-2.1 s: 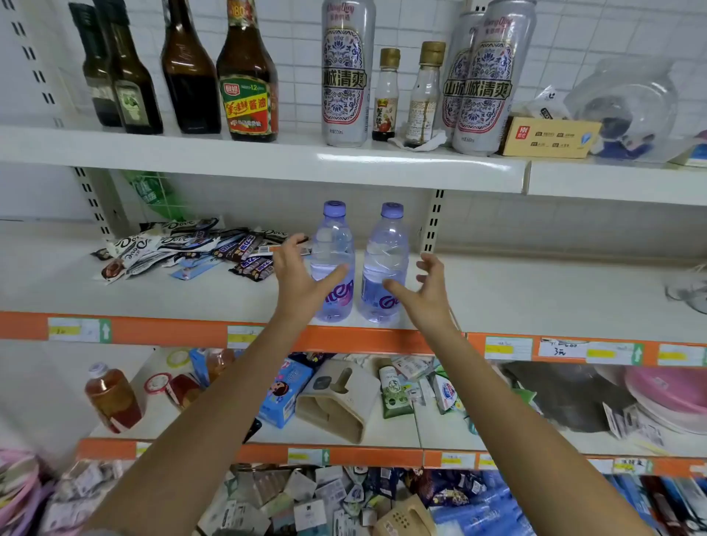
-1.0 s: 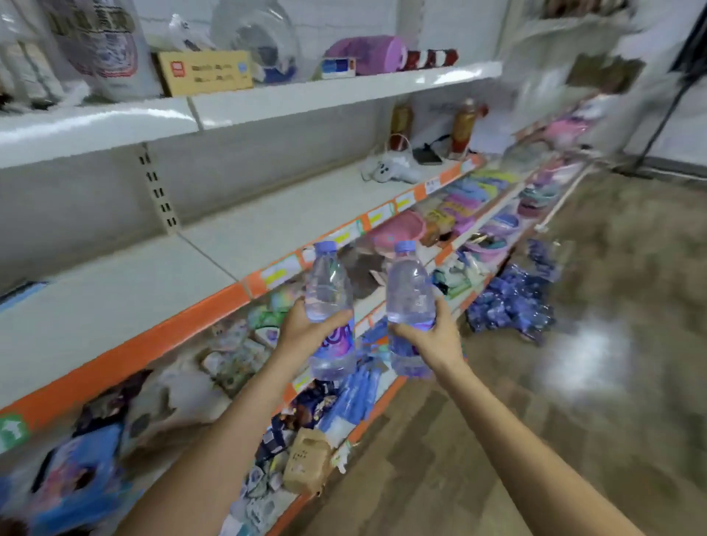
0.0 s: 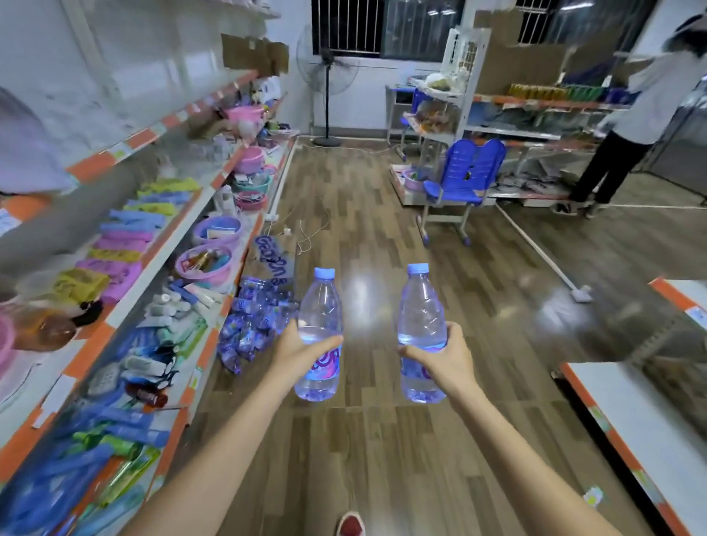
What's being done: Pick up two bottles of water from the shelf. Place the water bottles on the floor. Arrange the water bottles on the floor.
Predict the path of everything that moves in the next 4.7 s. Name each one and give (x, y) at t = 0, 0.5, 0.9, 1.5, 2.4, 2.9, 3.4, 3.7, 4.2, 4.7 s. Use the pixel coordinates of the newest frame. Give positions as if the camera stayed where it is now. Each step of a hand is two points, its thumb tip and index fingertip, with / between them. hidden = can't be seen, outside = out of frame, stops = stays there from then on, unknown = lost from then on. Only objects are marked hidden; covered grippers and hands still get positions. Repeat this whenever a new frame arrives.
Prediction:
clear water bottle: (318, 336) (379, 234) (372, 208) (305, 211) (312, 275) (302, 347) (298, 365) (299, 368) (300, 360) (299, 358)
clear water bottle: (422, 334) (454, 234) (424, 191) (346, 181) (299, 259) (293, 335) (291, 356) (293, 349) stops
left hand: (344, 340)/(323, 326) (393, 239)/(379, 232) (382, 208)/(374, 208) (313, 206)/(301, 219) (312, 266)/(312, 287) (304, 341)/(301, 353) (298, 358)/(297, 378) (298, 361)/(292, 381) (303, 352)/(294, 375) (304, 352)/(292, 374)
right hand: (401, 351)/(427, 331) (440, 246)/(460, 238) (418, 203)/(427, 195) (346, 187)/(345, 189) (308, 264)/(299, 262) (303, 338)/(292, 337) (299, 357)/(282, 355) (305, 345)/(289, 349) (307, 336)/(296, 343) (308, 334)/(297, 342)

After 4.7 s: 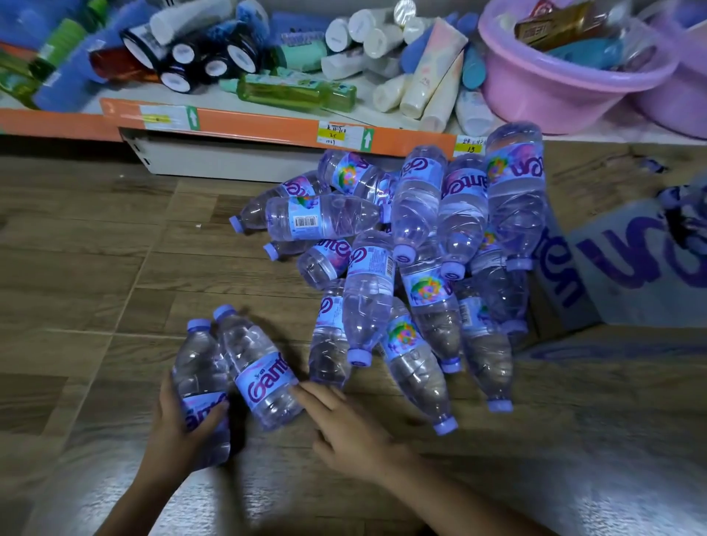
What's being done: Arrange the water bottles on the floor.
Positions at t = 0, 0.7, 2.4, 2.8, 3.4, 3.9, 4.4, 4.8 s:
clear water bottle: (202, 392) (231, 313) hidden hidden hidden (68, 436) (161, 352) (133, 359)
clear water bottle: (258, 368) (298, 364) hidden hidden hidden (147, 443) (128, 428) (128, 428)
clear water bottle: (418, 201) (424, 192) (213, 373) stops
clear water bottle: (516, 190) (519, 183) (270, 378) stops
clear water bottle: (463, 213) (463, 213) (476, 222) (433, 250) (367, 292) (311, 327) (322, 312) (395, 298)
left hand: (226, 410)/(180, 368) (445, 226)/(419, 175) unknown
right hand: (318, 430)/(293, 381) (483, 184)/(541, 132) (450, 228)/(488, 182) unknown

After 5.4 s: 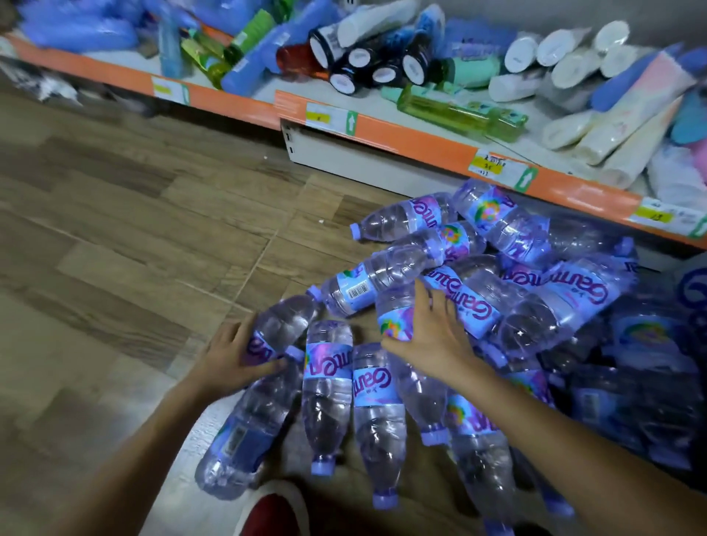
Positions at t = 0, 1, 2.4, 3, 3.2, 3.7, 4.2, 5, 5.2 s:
clear water bottle: (274, 335) (258, 326) hidden hidden hidden hidden hidden hidden hidden
clear water bottle: (411, 351) (416, 327) (410, 302) stops
clear water bottle: hidden (624, 271) (624, 271) (624, 271) (624, 271) (619, 280) (619, 295) (645, 283) (643, 285)
clear water bottle: (580, 238) (580, 238) (580, 238) (580, 238) (580, 238) (580, 238) (584, 233) (590, 245) (593, 246)
left hand: (290, 365)/(260, 311) (272, 337)/(251, 329) unknown
right hand: (377, 335)/(416, 274) (407, 346)/(414, 296) (430, 338)/(436, 276) (697, 247)/(678, 245) (645, 285)/(642, 300) (612, 333)/(606, 325) (601, 343)/(611, 338) (681, 293)/(676, 307) outside

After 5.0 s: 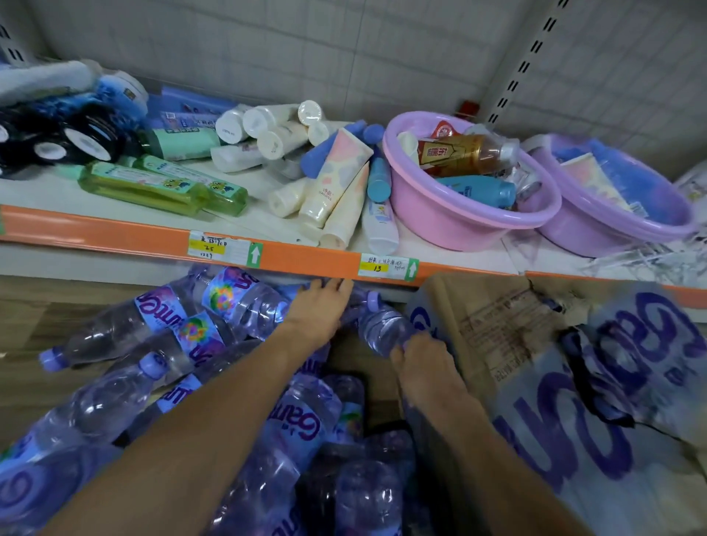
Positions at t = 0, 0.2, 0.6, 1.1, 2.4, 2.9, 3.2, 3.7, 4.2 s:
clear water bottle: (387, 329) (384, 334) (393, 305) (382, 309) (389, 295) stops
clear water bottle: (282, 448) (282, 448) (282, 448) (282, 448) (283, 475) (273, 493) (307, 429) (361, 353) (359, 347)
clear water bottle: (368, 500) (368, 500) (368, 500) (368, 500) outside outside (422, 479) (406, 368) (405, 361)
clear water bottle: (340, 431) (340, 431) (340, 431) (340, 431) (340, 431) (340, 431) (340, 431) (340, 431) (343, 522)
left hand: (340, 314)/(344, 274) (335, 323)/(346, 277) (356, 315)/(343, 270) (353, 313)/(335, 269) outside/(239, 430) outside/(244, 449) (304, 383)/(266, 383) (385, 304)/(359, 274) (388, 300)/(361, 273)
right hand: (400, 341)/(403, 354) (407, 317)/(413, 315) (407, 259)/(418, 257) (403, 295)/(393, 269) outside outside (449, 460)/(469, 446) (404, 340)/(414, 322) (338, 473)/(340, 435)

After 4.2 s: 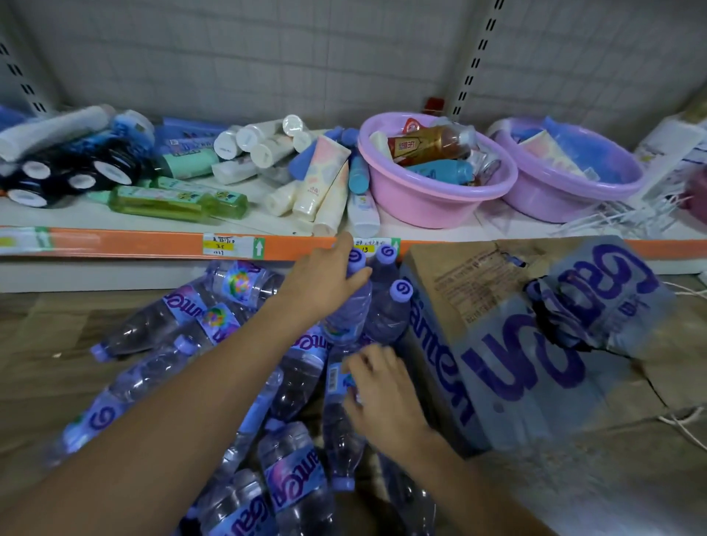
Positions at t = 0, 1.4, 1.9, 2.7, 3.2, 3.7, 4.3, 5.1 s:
clear water bottle: (348, 301) (330, 337) (350, 334) (343, 345) stops
clear water bottle: (344, 418) (366, 358) (355, 393) (334, 409) stops
clear water bottle: (407, 492) (407, 492) (407, 492) (407, 492) (390, 450) (392, 440) (389, 361) (388, 366)
clear water bottle: (300, 370) (300, 370) (300, 370) (300, 370) (291, 361) (290, 366) (298, 355) (277, 322)
left hand: (369, 264)/(346, 246) (332, 315)/(322, 302) (370, 327)/(353, 309) (295, 403)/(299, 387) (295, 424)/(270, 410) (296, 397)/(269, 389) (316, 316)/(299, 301) (286, 304)/(294, 274)
right hand: (345, 409)/(343, 378) (347, 329)/(356, 311) (353, 372)/(361, 361) (349, 409)/(353, 375) (381, 470)/(394, 424) (388, 495)/(382, 430) (401, 326)/(399, 317) (283, 326)/(281, 281)

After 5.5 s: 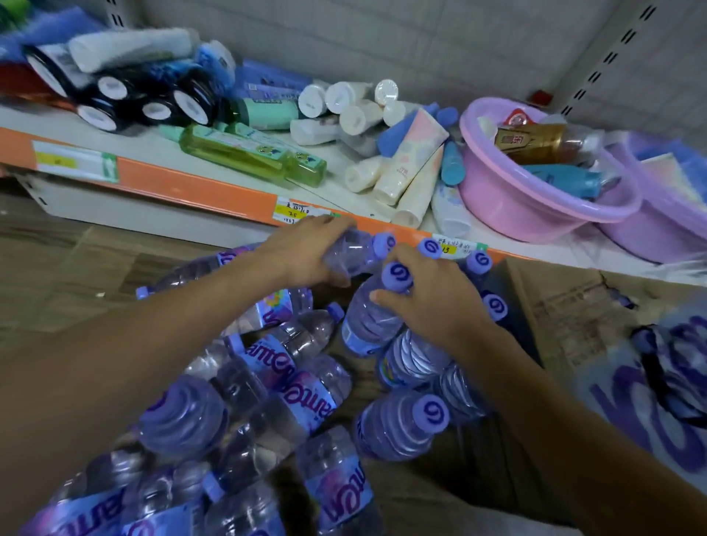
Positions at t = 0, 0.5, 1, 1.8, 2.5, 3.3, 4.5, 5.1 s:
clear water bottle: (243, 514) (243, 514) (243, 514) (243, 514) (243, 514) (243, 514) outside (416, 500)
clear water bottle: (337, 483) (337, 483) (337, 483) (337, 483) (337, 483) (337, 483) (342, 473) (488, 445)
clear water bottle: (411, 359) (411, 359) (411, 359) (418, 348) (407, 329) (417, 296) stops
clear water bottle: (400, 425) (400, 425) (400, 425) (400, 425) (400, 425) (401, 388) (403, 361) (403, 361)
clear water bottle: (461, 392) (461, 392) (461, 392) (461, 392) (461, 392) (479, 383) (473, 382) (473, 382)
clear water bottle: (372, 312) (385, 314) (365, 329) (363, 331) (356, 326) (357, 296) stops
clear water bottle: (348, 252) (342, 244) (364, 263) (363, 250) stops
left hand: (351, 282)/(353, 224) (368, 250)/(345, 209) (374, 283)/(354, 239) (401, 324)/(409, 279) (387, 297)/(382, 275) (454, 377)/(450, 348) outside outside/(458, 490)
right hand: (372, 286)/(390, 269) (390, 292)/(413, 282) (368, 306)/(385, 293) (433, 333)/(435, 310) (425, 314)/(417, 288) (516, 368)/(508, 350) outside/(384, 526) (533, 442)/(543, 437)

